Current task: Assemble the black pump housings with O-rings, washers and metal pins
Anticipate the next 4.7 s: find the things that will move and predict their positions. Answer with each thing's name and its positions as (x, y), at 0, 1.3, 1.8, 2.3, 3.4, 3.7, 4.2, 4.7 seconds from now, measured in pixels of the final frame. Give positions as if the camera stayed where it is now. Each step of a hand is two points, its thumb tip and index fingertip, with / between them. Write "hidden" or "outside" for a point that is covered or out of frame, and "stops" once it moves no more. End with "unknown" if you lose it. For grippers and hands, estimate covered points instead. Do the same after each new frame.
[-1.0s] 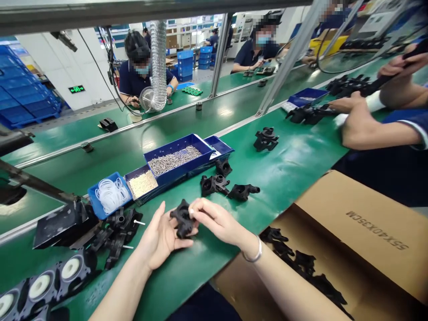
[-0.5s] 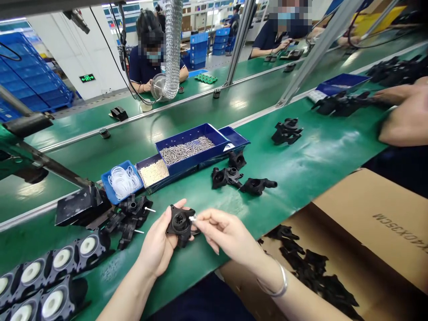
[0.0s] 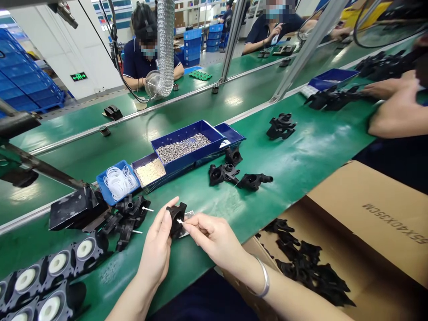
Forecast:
black pump housing: (176, 220) (191, 221) (143, 212) (146, 217) stops
small white pin: (181, 222) hidden (154, 226) (152, 217) stops
small white pin: hidden hidden hidden hidden (194, 206) (184, 221) (177, 220) (177, 215)
left hand: (168, 211)/(174, 198) (194, 232)/(202, 214) (150, 216)/(145, 203) (159, 170)/(154, 166) (177, 218)/(175, 215) (176, 218)/(175, 217) (173, 213)/(172, 215) (175, 212)/(174, 216)
right hand: (187, 225)/(191, 236) (218, 197)/(213, 204) (230, 130)/(225, 137) (207, 139)/(208, 135) (194, 210)/(191, 208) (188, 222)/(186, 227) (181, 222)/(182, 230) (185, 223)/(185, 229)

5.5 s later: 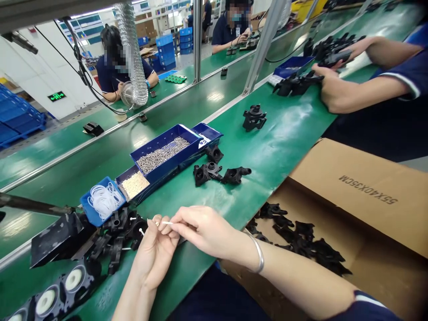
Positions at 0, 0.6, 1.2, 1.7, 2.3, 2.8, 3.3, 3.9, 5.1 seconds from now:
black pump housing: (200, 175) (200, 175) (200, 175) (187, 191) (158, 227) (158, 229) (155, 229) (148, 227) (136, 232)
small white pin: (167, 223) (168, 227) (184, 192) (196, 196) (165, 233) (160, 235) (160, 237) hidden hidden
left hand: (152, 217)/(157, 225) (158, 218)/(162, 226) (178, 223)/(170, 205) (174, 217)/(171, 202) (141, 221)/(155, 211) (141, 226)/(154, 214) (149, 234)/(156, 221) (152, 231)/(157, 216) (140, 225)/(142, 205)
right hand: (174, 225)/(175, 231) (175, 230)/(175, 239) (192, 195)/(189, 199) (199, 191)/(195, 195) (170, 237)/(170, 241) (164, 237)/(169, 247) (160, 238)/(168, 248) (156, 233)/(161, 241) (190, 141)/(191, 137)

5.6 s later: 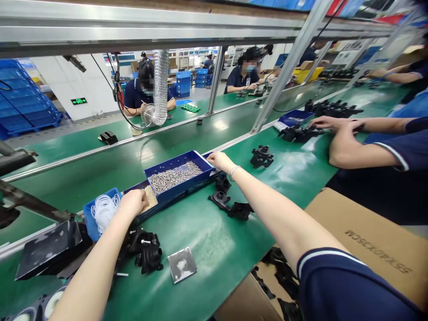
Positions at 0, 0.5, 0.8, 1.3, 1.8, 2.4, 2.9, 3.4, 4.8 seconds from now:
black pump housing: (240, 211) (240, 211) (240, 211) (240, 211) (240, 211) (243, 212) (199, 249) (169, 265) (172, 257)
small white pin: hidden (212, 166) (180, 257) (169, 269) (172, 271) (253, 208) (220, 256) (185, 273) hidden
left hand: (150, 202)/(146, 204) (148, 199)/(144, 199) (159, 255)/(158, 252) (164, 257)/(165, 255) (168, 259)/(168, 256) (190, 268)/(185, 246) (184, 247)/(203, 239) (150, 251)/(173, 240) (170, 265)/(177, 244)
right hand: (203, 159)/(204, 158) (212, 167)/(213, 167) (181, 260)/(188, 260) (173, 272)/(176, 278) (174, 273)/(180, 282) (255, 210)/(251, 211) (225, 263)/(221, 265) (192, 277)/(190, 280) (180, 280)/(176, 283)

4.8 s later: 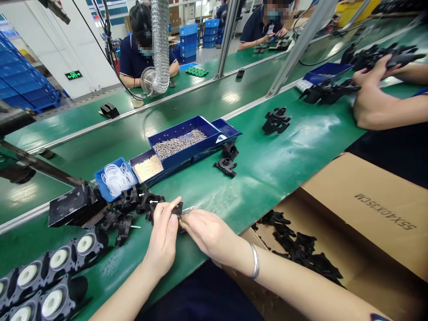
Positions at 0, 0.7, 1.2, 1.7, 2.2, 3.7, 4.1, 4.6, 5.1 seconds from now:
black pump housing: (177, 212) (193, 212) (192, 220) (142, 223) (142, 229) stops
black pump housing: (226, 166) (226, 166) (226, 166) (226, 166) (226, 166) (226, 166) (226, 166) (226, 166) (207, 177)
small white pin: hidden hidden hidden (156, 238) (147, 228) stops
small white pin: hidden hidden hidden hidden hidden (184, 216) (184, 219) (201, 194) (213, 175)
left hand: (174, 216)/(180, 201) (201, 225)/(202, 205) (199, 233)/(201, 211) (153, 219)/(145, 205) (151, 165)/(147, 171) (177, 208)/(180, 211) (180, 210)/(181, 222) (194, 213)/(193, 214) (217, 226)/(197, 190)
right hand: (184, 226)/(180, 229) (221, 202)/(224, 217) (215, 201)/(219, 217) (222, 163)/(221, 175) (204, 135)/(206, 133) (189, 219)/(189, 229) (188, 222)/(193, 233) (197, 218)/(198, 228) (214, 175)/(211, 179)

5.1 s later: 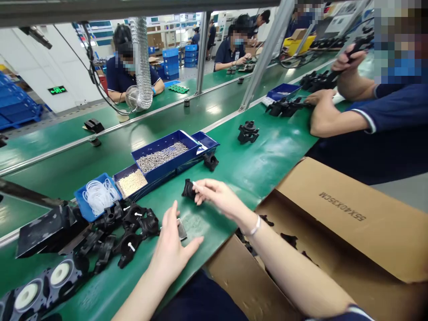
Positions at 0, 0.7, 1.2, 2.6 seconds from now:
black pump housing: (190, 189) (153, 230) stops
small white pin: (195, 187) (180, 224) (166, 234) hidden
left hand: (199, 239)/(180, 203) (145, 222)/(157, 215) (139, 226)/(154, 210) (158, 239)/(159, 213)
right hand: (195, 187)/(194, 191) (178, 228)/(178, 237) (167, 238)/(168, 251) (159, 232)/(163, 248)

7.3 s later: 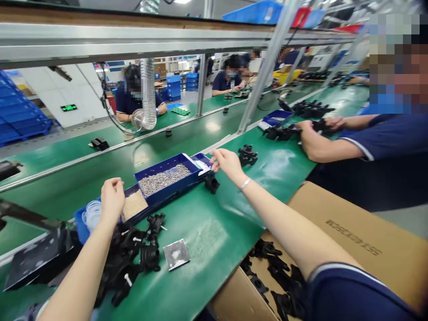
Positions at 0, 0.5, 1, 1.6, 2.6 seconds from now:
small white pin: (211, 154) (207, 200) (199, 229) (176, 284) (176, 279)
left hand: (122, 186)/(125, 184) (142, 202)/(138, 201) (166, 261)/(161, 268) (168, 273)/(166, 281) (177, 274)/(176, 272)
right hand: (210, 150)/(207, 157) (208, 200)/(208, 203) (199, 239)/(199, 237) (179, 290)/(179, 296) (180, 281)/(184, 290)

